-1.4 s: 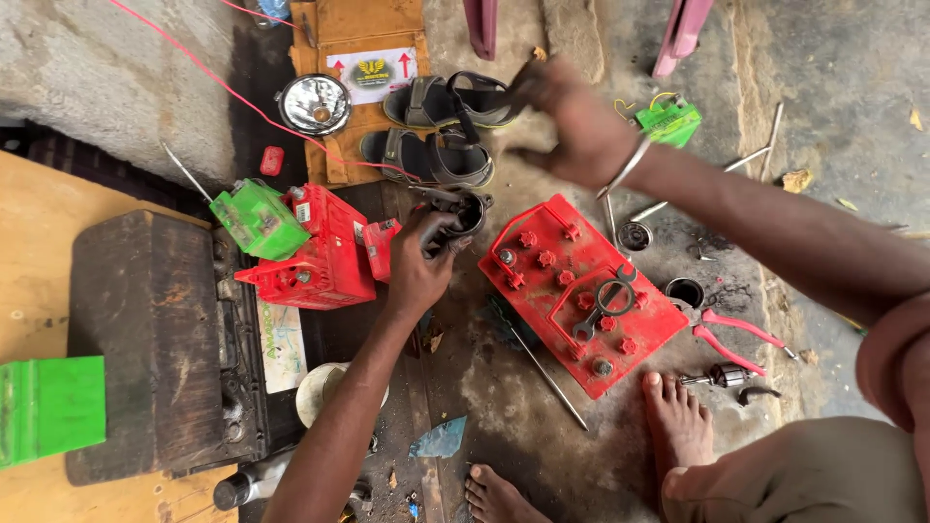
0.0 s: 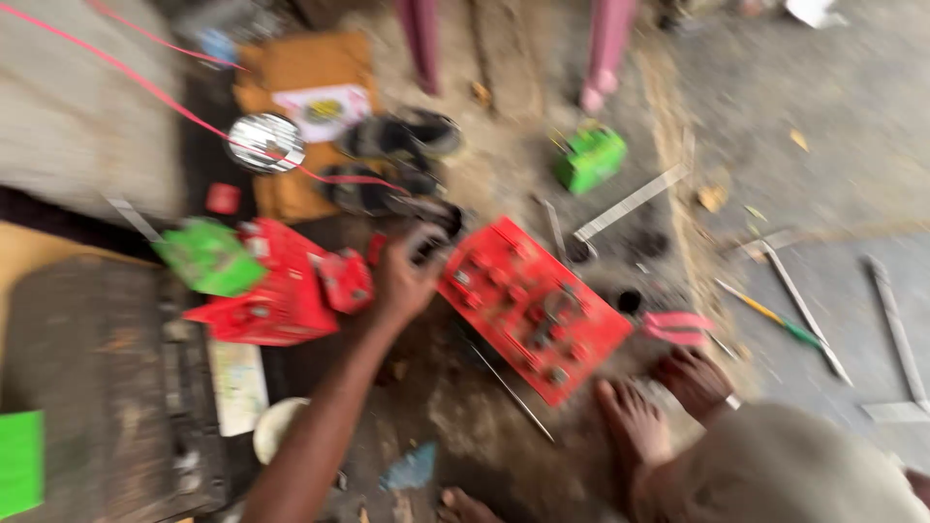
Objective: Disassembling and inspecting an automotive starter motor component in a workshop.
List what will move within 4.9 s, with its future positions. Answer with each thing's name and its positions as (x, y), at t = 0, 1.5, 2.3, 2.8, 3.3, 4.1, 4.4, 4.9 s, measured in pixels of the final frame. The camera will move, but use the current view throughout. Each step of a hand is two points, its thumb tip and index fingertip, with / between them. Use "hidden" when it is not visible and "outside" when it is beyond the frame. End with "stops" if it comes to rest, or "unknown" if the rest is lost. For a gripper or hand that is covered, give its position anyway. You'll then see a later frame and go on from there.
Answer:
black starter motor end housing: (434, 227) (453, 247) (457, 251) (459, 254) (471, 241) (462, 259) (459, 260) (455, 266)
starter motor armature with shaft: hidden (463, 211) (467, 212) (472, 216) (489, 231) (484, 244) stops
red wire with alligator clip: (230, 138) (230, 138) (230, 138) (230, 138) (230, 138) (230, 138) (230, 138) (248, 168)
left hand: (448, 250)/(440, 240) (452, 265)/(451, 247) (456, 264)/(455, 247) (462, 267)/(461, 250) (475, 274)/(474, 247) (483, 278)/(461, 224) (481, 277)/(461, 227) (475, 279)/(457, 240)
right hand: (676, 401)/(658, 379) (460, 237)/(474, 208) (462, 241)/(471, 215) (464, 242)/(481, 220) (493, 258)/(497, 223) (495, 269)/(480, 230) (496, 270)/(481, 228) (446, 267)/(417, 244)

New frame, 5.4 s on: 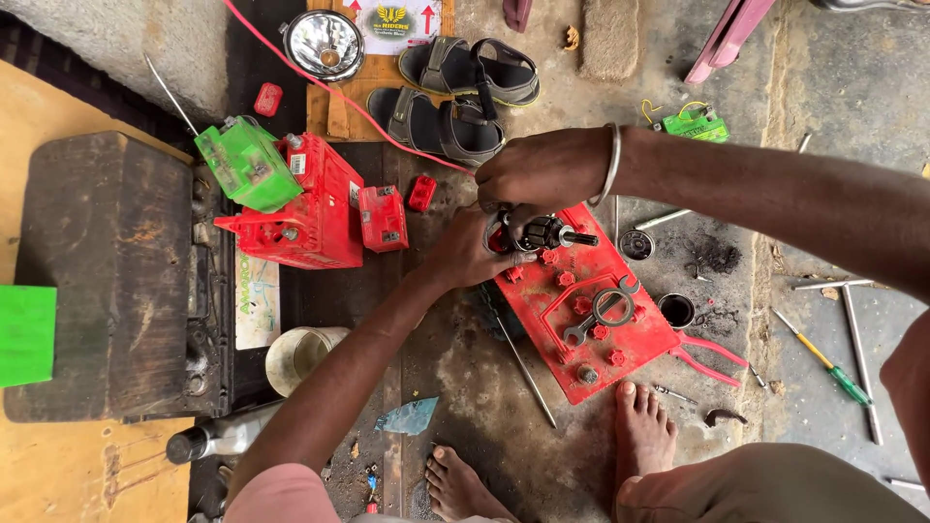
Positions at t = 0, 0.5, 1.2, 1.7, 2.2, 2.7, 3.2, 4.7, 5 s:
black starter motor end housing: (510, 235) (512, 231) (512, 227) (512, 228) (510, 226) (514, 219) (572, 199) (710, 260) (740, 284)
starter motor armature with shaft: (549, 232) (548, 231) (539, 225) (539, 226) (535, 223) (544, 218) (611, 202) (782, 262) (830, 284)
red wire with alligator clip: (346, 99) (406, 55) (401, 21) stops
left hand: (530, 261)/(516, 221) (535, 263)/(521, 198) (534, 256)/(518, 195) (537, 257)/(525, 198) (532, 252)/(525, 197) (537, 245)/(528, 184) (587, 240)/(591, 159) (716, 219)/(759, 237) (760, 230)/(819, 248)
right hand: (516, 234)/(503, 208) (568, 187)/(551, 153) (575, 246)/(554, 218) (576, 247)/(558, 220) (554, 245)/(547, 208) (549, 231)/(559, 211) (611, 224)/(610, 194) (778, 272)/(842, 255) (847, 326)/(909, 243)

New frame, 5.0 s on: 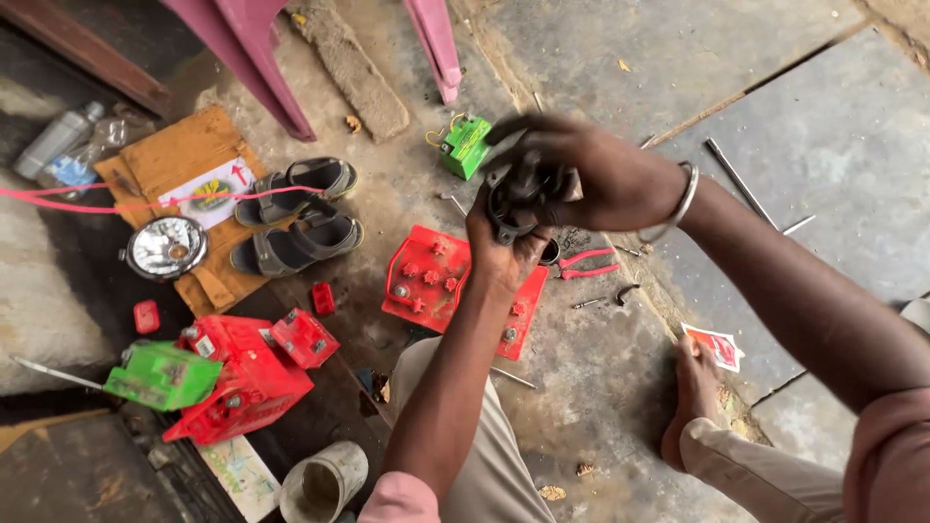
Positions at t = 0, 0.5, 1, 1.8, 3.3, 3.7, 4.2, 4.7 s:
black starter motor end housing: (510, 211) (505, 206) (539, 187) (514, 201) (569, 215) (573, 209) (587, 187) (788, 72)
starter motor armature with shaft: (526, 182) (519, 178) (547, 146) (508, 161) (575, 196) (578, 189) (614, 147) (827, 53)
left hand: (489, 169)/(525, 154) (477, 169)/(505, 145) (523, 166)/(524, 142) (482, 197)/(482, 168) (544, 207)/(547, 183) (543, 203)/(562, 179) (554, 172)/(575, 152) (743, 68)/(776, 55)
right hand: (518, 216)/(494, 148) (540, 209)/(537, 166) (568, 172)/(545, 114) (556, 180)/(529, 137) (585, 228)/(583, 185) (599, 222)/(575, 181) (651, 184)/(630, 145) unknown

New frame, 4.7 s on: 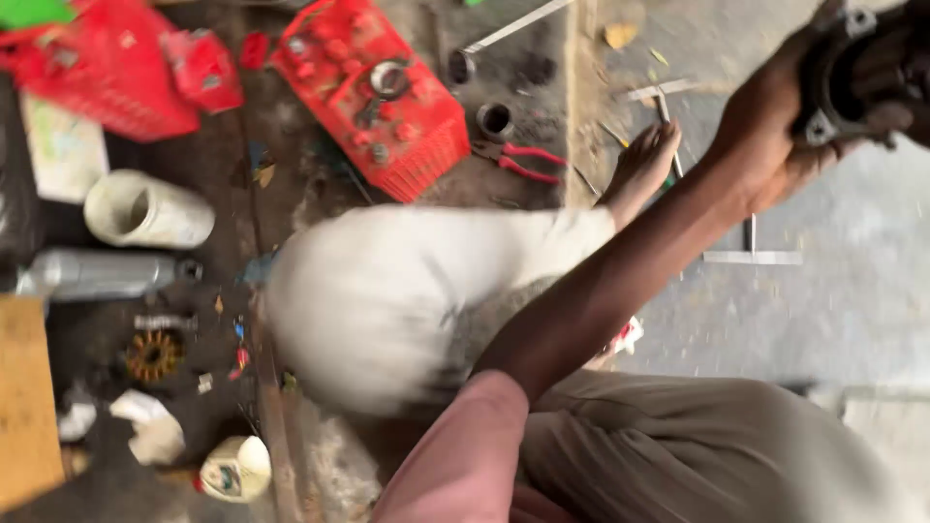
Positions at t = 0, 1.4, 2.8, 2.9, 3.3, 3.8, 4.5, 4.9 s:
black starter motor end housing: (840, 84) (674, 105) (526, 114) (517, 115) (521, 64) (530, 92) (534, 147) (529, 149)
starter motor armature with shaft: (898, 76) (724, 83) (562, 45) (509, 78) (518, 18) (529, 57) (540, 123) (527, 140)
hollow silver cylindrical motor casing: (496, 121) (496, 121) (496, 121) (496, 121) (496, 121) (496, 121) (496, 121) (528, 36)
left hand: (792, 58)/(838, 57) (668, 55)/(715, 61) unknown

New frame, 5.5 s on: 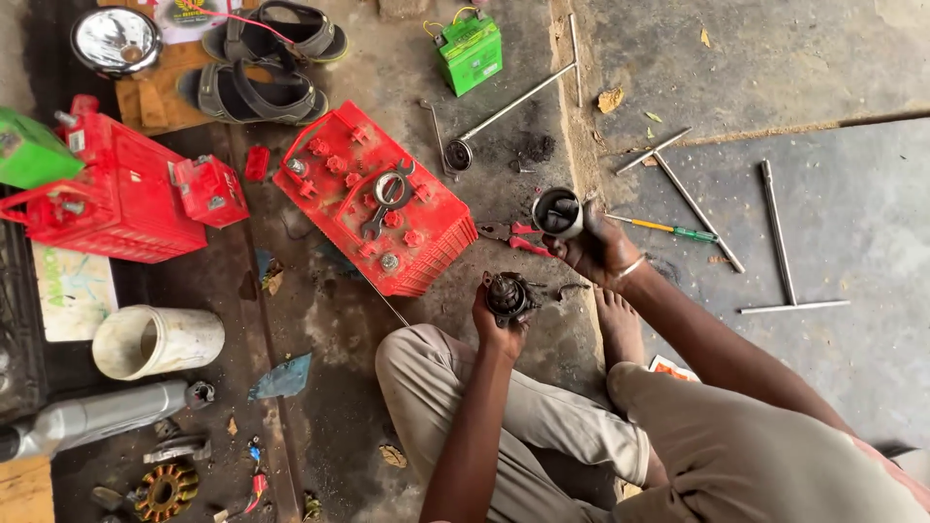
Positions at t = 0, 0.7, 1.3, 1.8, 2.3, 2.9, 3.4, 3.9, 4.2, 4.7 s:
black starter motor end housing: (507, 301) (506, 303) (504, 300) (504, 299) (502, 301) (488, 309) (451, 316) (428, 313) (461, 312) (480, 318)
starter motor armature with shaft: (506, 291) (505, 291) (502, 288) (503, 288) (500, 291) (484, 299) (443, 308) (412, 307) (448, 300) (467, 303)
hollow silver cylindrical motor casing: (559, 214) (550, 247) (549, 254) (542, 249) (536, 253) (546, 235) (480, 267) (525, 233) (556, 226) (561, 230)
left hand: (483, 278)/(511, 275) (483, 276)/(514, 276) (481, 274)/(510, 274) (480, 274)/(509, 273) (479, 275)/(508, 274) (459, 285)/(490, 284) (419, 297)/(448, 288) (395, 300)/(418, 281) (430, 293)/(464, 277) (450, 297)/(485, 284)
right hand: (593, 205)/(555, 204) (580, 261)/(550, 214) (587, 248)/(542, 224) (576, 254)/(545, 215) (562, 264)/(542, 223) (531, 260)/(533, 210) (473, 284)/(458, 246) (546, 227)/(516, 206) (602, 228)/(557, 201) (635, 257)/(564, 218)

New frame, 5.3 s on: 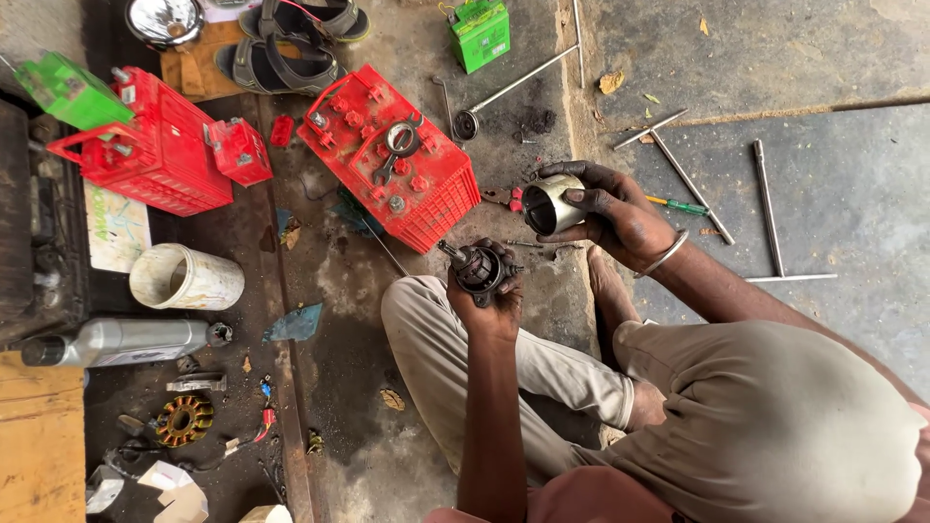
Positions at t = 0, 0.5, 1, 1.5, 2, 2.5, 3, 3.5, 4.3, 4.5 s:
black starter motor end housing: (481, 275) (482, 275) (487, 277) (490, 276) (500, 274) (502, 276) (503, 273) (513, 269) (527, 258) (531, 255)
starter motor armature with shaft: (468, 263) (469, 263) (474, 265) (479, 264) (488, 262) (492, 262) (491, 259) (503, 253) (522, 238) (528, 235)
hollow silver cylindrical motor casing: (554, 205) (566, 200) (593, 205) (577, 207) (565, 213) (561, 216) (548, 237) (559, 205) (545, 176) (532, 178)
left hand: (454, 255)/(485, 243) (455, 257)/(485, 244) (461, 258)/(491, 246) (465, 257)/(494, 245) (474, 254)/(504, 244) (476, 256)/(505, 245) (474, 254)/(505, 242) (482, 252)/(516, 238) (492, 245)/(525, 230) (496, 238)/(531, 228)
right hand: (573, 194)/(550, 176) (607, 184)/(573, 165) (634, 185)/(554, 169) (610, 196)/(571, 170) (592, 209)/(559, 181) (584, 220)/(558, 189) (571, 224)/(546, 206) (589, 176)/(558, 175) (560, 204)/(527, 144) (548, 214)/(511, 154)

